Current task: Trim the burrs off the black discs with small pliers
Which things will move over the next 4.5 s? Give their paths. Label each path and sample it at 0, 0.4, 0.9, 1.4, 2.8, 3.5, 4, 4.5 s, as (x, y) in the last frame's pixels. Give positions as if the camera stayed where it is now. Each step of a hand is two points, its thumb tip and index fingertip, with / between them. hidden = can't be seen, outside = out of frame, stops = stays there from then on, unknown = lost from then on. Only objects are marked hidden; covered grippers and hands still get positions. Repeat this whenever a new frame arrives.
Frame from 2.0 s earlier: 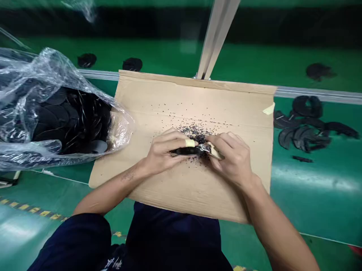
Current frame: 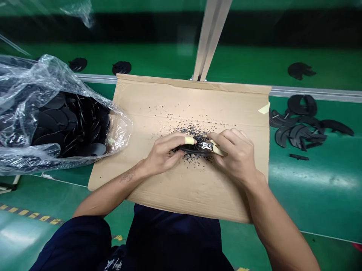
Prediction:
small pliers with yellow handles: (212, 148) (211, 149) (211, 150) (218, 138) outside (303, 152) (213, 135) (209, 139)
black plastic disc: (193, 149) (194, 151) (192, 152) (189, 143) (154, 69) stops
black plastic disc: hidden hidden hidden hidden hidden hidden (169, 124) (189, 144)
black crescent-shaped piece: hidden hidden hidden hidden hidden hidden (201, 148) (201, 156)
right hand: (215, 140)/(205, 135) (216, 140)/(207, 136) (213, 142)/(206, 142) (220, 138)/(212, 132) outside unknown

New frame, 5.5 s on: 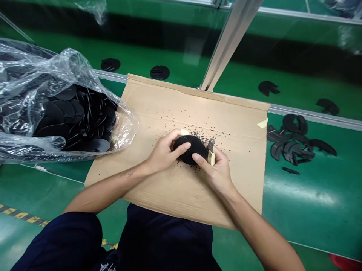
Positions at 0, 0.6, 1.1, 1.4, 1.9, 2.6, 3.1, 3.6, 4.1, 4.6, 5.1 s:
small pliers with yellow handles: (211, 152) (212, 152) (211, 161) (210, 161) (210, 161) (210, 154) (206, 155) (209, 152) (211, 157) (217, 154) (208, 156)
black plastic disc: (187, 148) (186, 149) (186, 152) (186, 155) (187, 153) (182, 152) (184, 155) (183, 154) (186, 151) (192, 148) (191, 156)
left hand: (191, 143)/(189, 138) (191, 146)/(191, 144) (195, 158)/(197, 145) (194, 158)/(195, 147) (194, 157)/(197, 147) (194, 157)/(193, 148) (196, 162)/(195, 152) (197, 161)/(197, 152) (193, 155)/(192, 145) (185, 146)/(194, 143) (191, 156)/(197, 151)
right hand: (191, 153)/(194, 146) (193, 152)/(198, 146) (197, 154)/(196, 153) (196, 156)/(196, 155) (193, 156)/(195, 156) (206, 149)/(200, 146) (207, 149)/(200, 145) (208, 149)/(201, 146) (198, 153)/(198, 149) (213, 149)/(206, 146) (213, 149)/(203, 145)

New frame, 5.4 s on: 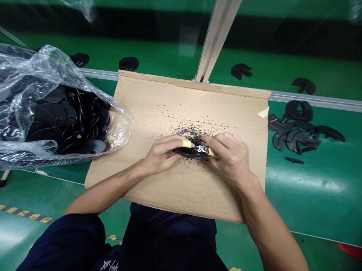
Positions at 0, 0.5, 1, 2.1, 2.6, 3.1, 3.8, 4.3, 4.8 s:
small pliers with yellow handles: (207, 151) (205, 153) (208, 145) (238, 103) hidden hidden (191, 140) (204, 143) (223, 146)
black plastic disc: (190, 152) (190, 153) (192, 152) (150, 62) stops
black plastic disc: hidden hidden hidden hidden hidden hidden (168, 126) (163, 110) (197, 134)
black crescent-shaped piece: (240, 71) (240, 71) (240, 71) (240, 71) (240, 71) (210, 105) (182, 137) (184, 136) (197, 146)
left hand: (187, 151)/(193, 146) (186, 152)/(193, 146) (186, 152)/(202, 144) (149, 80)/(139, 87) (57, 165)/(69, 166) (84, 112)/(88, 118) (164, 123)/(168, 128) (154, 105)/(155, 114) (193, 150)/(201, 145)
right hand: (210, 141)/(201, 139) (205, 143)/(200, 144) (215, 140)/(207, 137) (234, 103)/(228, 105) unknown

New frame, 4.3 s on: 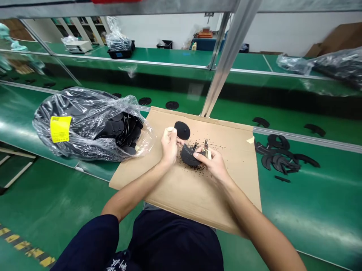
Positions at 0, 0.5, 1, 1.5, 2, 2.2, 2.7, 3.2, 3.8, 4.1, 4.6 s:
small pliers with yellow handles: (207, 151) (219, 154) (214, 155) (212, 157) (212, 158) (214, 163) (213, 165) (213, 165) (213, 162) (212, 162) (214, 153)
black plastic disc: (182, 130) (203, 147) (192, 150) (194, 155) (197, 157) (195, 155) (194, 158) (195, 156) (195, 158) (194, 158) (192, 152)
black crescent-shaped piece: (189, 157) (199, 167) (193, 168) (193, 170) (196, 170) (201, 168) (201, 173) (200, 174) hidden hidden hidden
left hand: (178, 127)/(177, 133) (200, 158)/(205, 155) (198, 151)/(193, 141) (199, 154)/(198, 146) (199, 158)/(200, 149) (198, 158)/(198, 148) (200, 159)/(202, 152) (200, 159)/(203, 151) (199, 158)/(203, 152) (199, 159)/(201, 154) (198, 155)/(199, 149)
right hand: (192, 151)/(197, 153) (206, 154)/(208, 157) (201, 154)/(203, 156) (200, 154)/(202, 157) (201, 154)/(202, 158) (204, 156)/(202, 156) (204, 160)/(200, 157) (202, 161)/(201, 158) (201, 159)/(200, 155) (201, 158)/(201, 157) (207, 156)/(207, 144)

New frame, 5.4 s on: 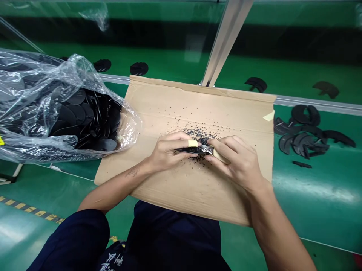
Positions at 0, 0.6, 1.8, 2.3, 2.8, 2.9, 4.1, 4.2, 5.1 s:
small pliers with yellow handles: (212, 152) (213, 148) (204, 165) (230, 153) (215, 150) (214, 152) (220, 143) (221, 141) (215, 146)
black plastic disc: (188, 150) (187, 148) (193, 151) (193, 145) (198, 151) (197, 153) (200, 146) (196, 144) hidden
left hand: (199, 153)/(202, 144) (198, 154)/(200, 144) (196, 148)/(201, 145) (189, 143)/(200, 139) (194, 149)/(203, 144) (195, 151)/(205, 146) (199, 149)/(204, 140) (194, 140)/(199, 137) (206, 74)/(204, 77)
right hand: (205, 155)/(205, 142) (204, 154)/(205, 142) (207, 155)/(201, 153) (216, 148)/(213, 144) (218, 145)/(210, 140) (215, 146)/(210, 141) (222, 140)/(215, 135) (224, 139)/(218, 133) (219, 146)/(215, 141)

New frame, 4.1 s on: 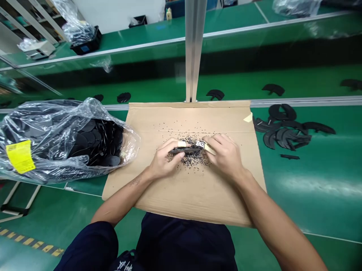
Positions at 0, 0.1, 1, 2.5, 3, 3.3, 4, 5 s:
small pliers with yellow handles: (205, 146) (206, 144) (203, 150) (214, 141) (213, 144) (211, 146) (206, 150) (204, 155)
black plastic disc: (186, 150) (182, 148) hidden (150, 95) stops
black plastic disc: hidden hidden hidden hidden (181, 141) (187, 151) (185, 152) (183, 151)
black crescent-shaped piece: (215, 94) (215, 94) (215, 94) (204, 148) (198, 155) (197, 158) (194, 164) (197, 157)
left hand: (185, 152)/(188, 144) (179, 145)/(186, 143) (185, 95)/(185, 97) (123, 140)/(122, 143) (177, 149)/(182, 137) (186, 147)/(192, 140) (186, 147)/(178, 147) (189, 151)/(190, 145)
right hand: (206, 144)/(200, 140) (208, 142)/(203, 138) (206, 149)/(202, 145) (198, 140)/(202, 138) (199, 143)/(202, 144) (197, 147)/(199, 146) (192, 148)/(195, 149) (192, 151)/(194, 150)

